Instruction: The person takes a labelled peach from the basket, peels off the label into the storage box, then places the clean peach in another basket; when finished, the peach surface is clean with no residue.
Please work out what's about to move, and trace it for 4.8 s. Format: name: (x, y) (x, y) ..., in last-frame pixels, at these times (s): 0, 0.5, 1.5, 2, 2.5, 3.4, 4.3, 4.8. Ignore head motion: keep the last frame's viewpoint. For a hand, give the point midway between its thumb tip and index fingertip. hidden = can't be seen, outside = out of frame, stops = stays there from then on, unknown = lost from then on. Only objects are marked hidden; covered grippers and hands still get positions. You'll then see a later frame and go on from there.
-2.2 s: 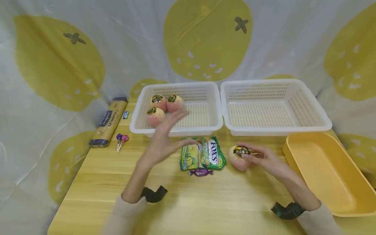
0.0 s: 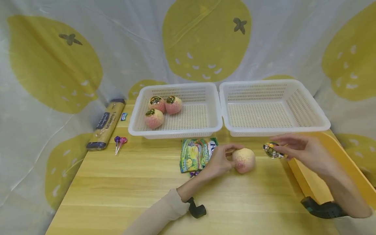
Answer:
pink and yellow peach: (244, 161) (244, 161) (245, 161) (246, 163) (246, 137) (252, 117) (252, 121) (252, 121)
black and gold label: (273, 151) (309, 152) (301, 164) stops
left hand: (239, 157) (241, 157) (238, 157) (242, 159) (242, 133) (250, 112) (248, 112) (178, 104)
right hand: (271, 145) (305, 146) (314, 103) (312, 103) unknown

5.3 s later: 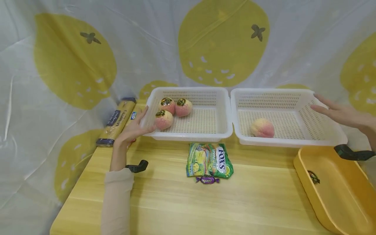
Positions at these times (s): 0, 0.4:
right hand: (310, 98) (226, 76)

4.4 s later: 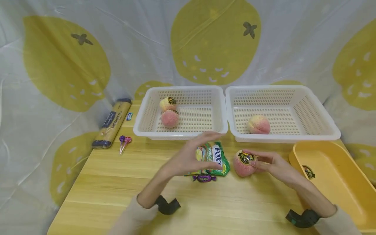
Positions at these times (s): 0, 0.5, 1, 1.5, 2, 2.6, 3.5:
black and gold label: (246, 157) (249, 159) (247, 160) (250, 160) (251, 162) (256, 160) (314, 157)
left hand: (218, 150) (242, 160) (241, 162) (246, 162) stops
right hand: (244, 157) (247, 159) (247, 158) (249, 157) (251, 156) (254, 154) (311, 151)

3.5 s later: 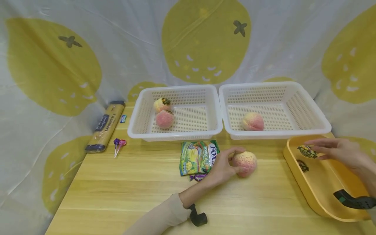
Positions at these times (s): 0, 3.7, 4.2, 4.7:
pink and yellow peach: (245, 164) (244, 115) (248, 125) (251, 125)
black and gold label: (307, 151) (302, 157) stops
left hand: (242, 161) (240, 109) (247, 122) (249, 115)

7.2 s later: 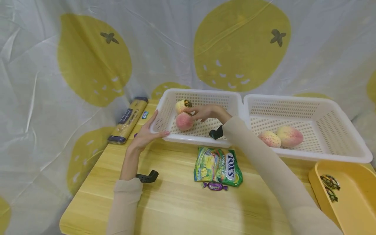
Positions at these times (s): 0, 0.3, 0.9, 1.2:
right hand: (182, 115) (175, 118) (174, 119) (178, 112)

